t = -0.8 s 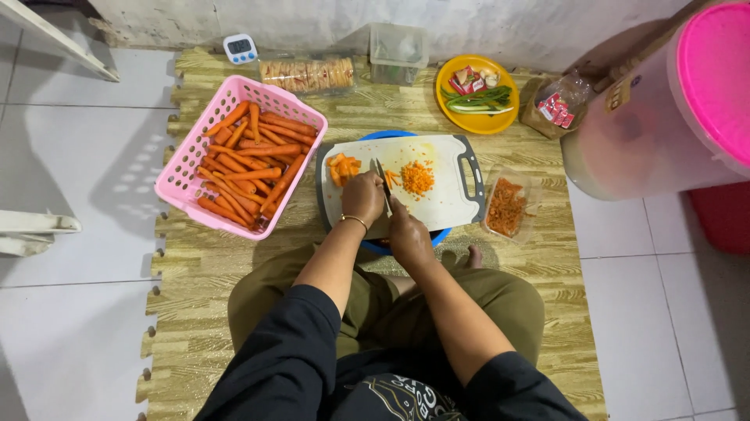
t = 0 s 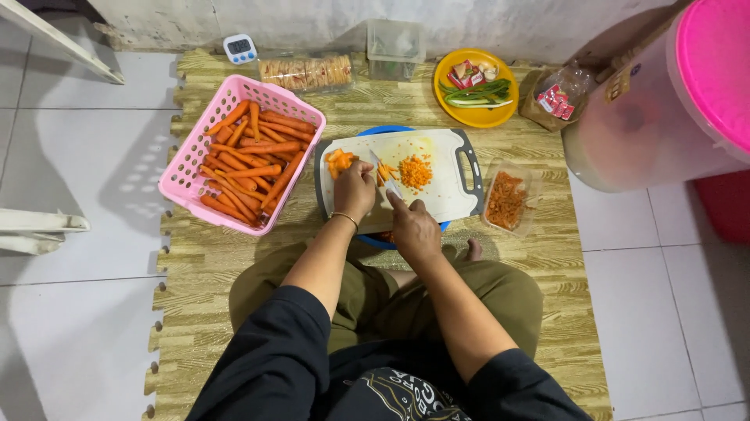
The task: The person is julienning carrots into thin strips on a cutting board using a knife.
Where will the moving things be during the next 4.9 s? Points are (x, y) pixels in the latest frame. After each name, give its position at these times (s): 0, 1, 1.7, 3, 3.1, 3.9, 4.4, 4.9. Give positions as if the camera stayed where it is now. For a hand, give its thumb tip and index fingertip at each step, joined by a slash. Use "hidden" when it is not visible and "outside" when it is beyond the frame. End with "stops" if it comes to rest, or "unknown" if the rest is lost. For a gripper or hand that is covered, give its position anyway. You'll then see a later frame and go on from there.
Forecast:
kitchen knife: (387, 179) (410, 168) (410, 170) (392, 185) (392, 185) (389, 184) (386, 184) (393, 184)
small bunch of carrot strips: (384, 172) (384, 174) (385, 172) (375, 175) stops
left hand: (369, 176)/(372, 171) (370, 172)/(370, 172) (372, 169)/(372, 160) (374, 185)/(372, 176) (376, 186)/(371, 175) (348, 178)/(352, 170) (353, 169)/(349, 161) (365, 192)/(360, 182)
right hand: (395, 211)/(389, 194) (416, 204)/(412, 186) (411, 207)/(410, 186) (397, 214)/(395, 194) stops

